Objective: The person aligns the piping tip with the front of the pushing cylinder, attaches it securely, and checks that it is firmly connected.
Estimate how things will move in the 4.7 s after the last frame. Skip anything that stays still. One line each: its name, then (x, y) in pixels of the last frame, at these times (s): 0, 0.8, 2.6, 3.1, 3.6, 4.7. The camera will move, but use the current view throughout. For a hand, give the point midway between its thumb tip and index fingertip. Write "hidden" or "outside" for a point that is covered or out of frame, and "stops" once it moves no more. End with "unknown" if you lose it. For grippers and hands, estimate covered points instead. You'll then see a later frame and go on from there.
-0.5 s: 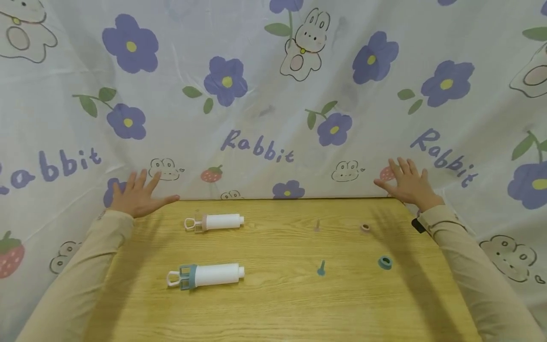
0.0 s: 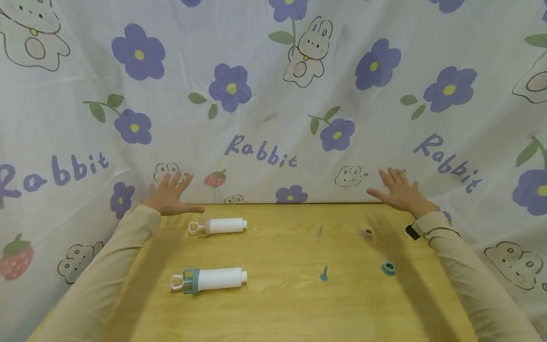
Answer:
pink piping tip: (320, 232) (320, 232) hidden (322, 232) (316, 228) (321, 209)
pink coupler ring: (368, 232) (368, 232) (368, 232) (363, 227) (357, 222) (323, 214)
left hand: (193, 191) (245, 199) (320, 225) (314, 235) (307, 227) (310, 211)
right hand: (365, 180) (352, 188) (351, 226) unknown

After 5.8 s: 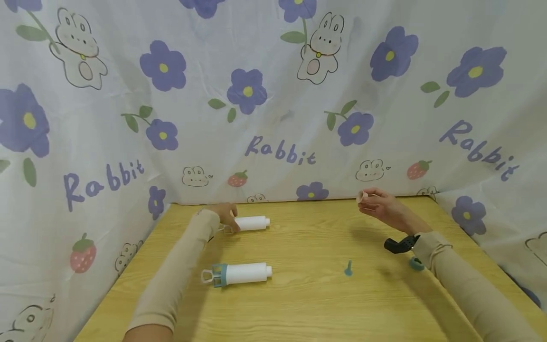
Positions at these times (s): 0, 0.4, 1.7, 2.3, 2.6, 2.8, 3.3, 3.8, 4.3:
white piping cylinder with pink collar: (245, 224) (246, 224) (247, 225) (247, 223) (249, 223) (248, 223) (249, 217) (261, 207) (280, 205)
pink coupler ring: (362, 198) (365, 198) (373, 202) (376, 203) (377, 204) (377, 205) (375, 204) (352, 205) (332, 201)
left hand: (234, 220) (234, 223) (226, 217) (227, 221) (231, 218) (232, 219) (232, 214) (243, 204) (260, 201)
right hand: (354, 196) (356, 196) (363, 204) (367, 204) (369, 204) (369, 205) (366, 204) (342, 205) (323, 202)

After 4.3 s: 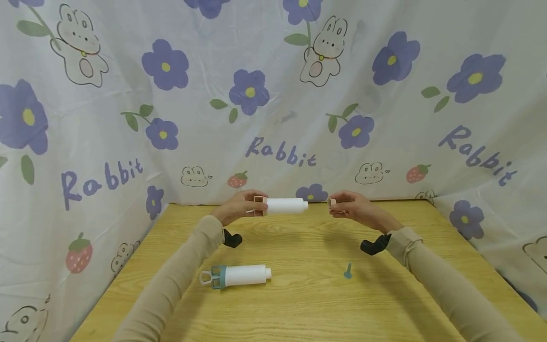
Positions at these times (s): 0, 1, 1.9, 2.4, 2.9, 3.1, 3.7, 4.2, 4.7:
white piping cylinder with pink collar: (280, 206) (297, 206) stops
left hand: (261, 202) (276, 202) stops

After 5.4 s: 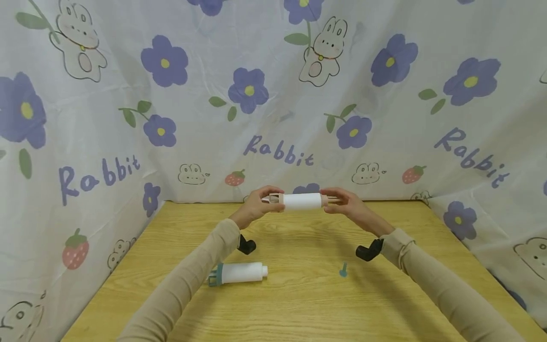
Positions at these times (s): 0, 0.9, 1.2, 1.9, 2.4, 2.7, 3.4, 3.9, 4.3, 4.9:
white piping cylinder with pink collar: (297, 201) (296, 204) (297, 206) (296, 209) (296, 216) (296, 218) (298, 220) (302, 223) stops
pink piping tip: (333, 199) (333, 203) (334, 205) (332, 207) (328, 218) (328, 220) stops
pink coupler ring: (324, 200) (324, 203) (324, 204) (322, 207) (320, 216) (320, 218) stops
left hand: (277, 200) (276, 201) (277, 202) (276, 204) (277, 209) (277, 213) (277, 210) (268, 200) (302, 219) (334, 249)
right hand: (314, 198) (315, 197) (314, 204) (312, 205) (310, 212) (310, 212) (315, 211) (344, 207) (363, 226) (377, 240)

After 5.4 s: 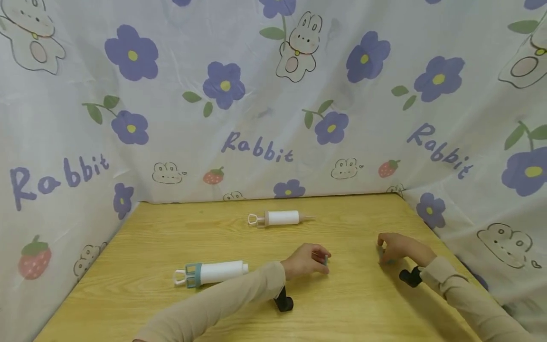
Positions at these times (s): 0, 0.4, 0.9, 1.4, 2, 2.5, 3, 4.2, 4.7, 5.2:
teal piping tip: (326, 263) (325, 261) (306, 233) (285, 211) (285, 195) (295, 200) (308, 209) stops
teal coupler ring: (384, 256) (376, 243) (366, 227) (344, 207) (328, 203) (302, 209) (298, 210) (300, 213) stops
left hand: (322, 261) (320, 262) (301, 237) (275, 217) (273, 206) (281, 208) (289, 205) (291, 208) (291, 213) (287, 214)

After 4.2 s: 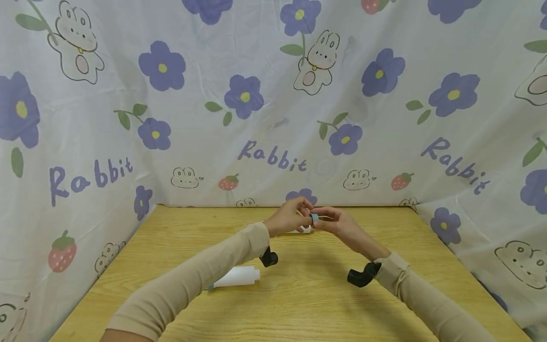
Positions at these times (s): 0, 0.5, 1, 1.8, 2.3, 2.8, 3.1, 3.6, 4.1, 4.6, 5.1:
white piping cylinder with teal collar: (234, 277) (234, 277) (234, 277) (234, 277) (234, 277) (230, 278) (232, 276) (249, 253) (287, 239) stops
teal piping tip: (322, 219) (322, 220) (322, 219) (338, 217) (339, 220) (340, 220) (342, 221) (342, 223) (325, 231) (329, 233) (328, 237)
teal coupler ring: (315, 219) (314, 222) (313, 222) (328, 219) (330, 221) (331, 221) (333, 222) (333, 224) (316, 233) stops
left hand: (305, 215) (305, 220) (301, 221) (247, 226) (226, 231) (223, 268) (224, 273) (239, 250) (274, 237) (279, 235) (281, 235)
right hand: (304, 216) (304, 220) (303, 219) (318, 216) (320, 219) (322, 218) (324, 219) (322, 222) (306, 230) stops

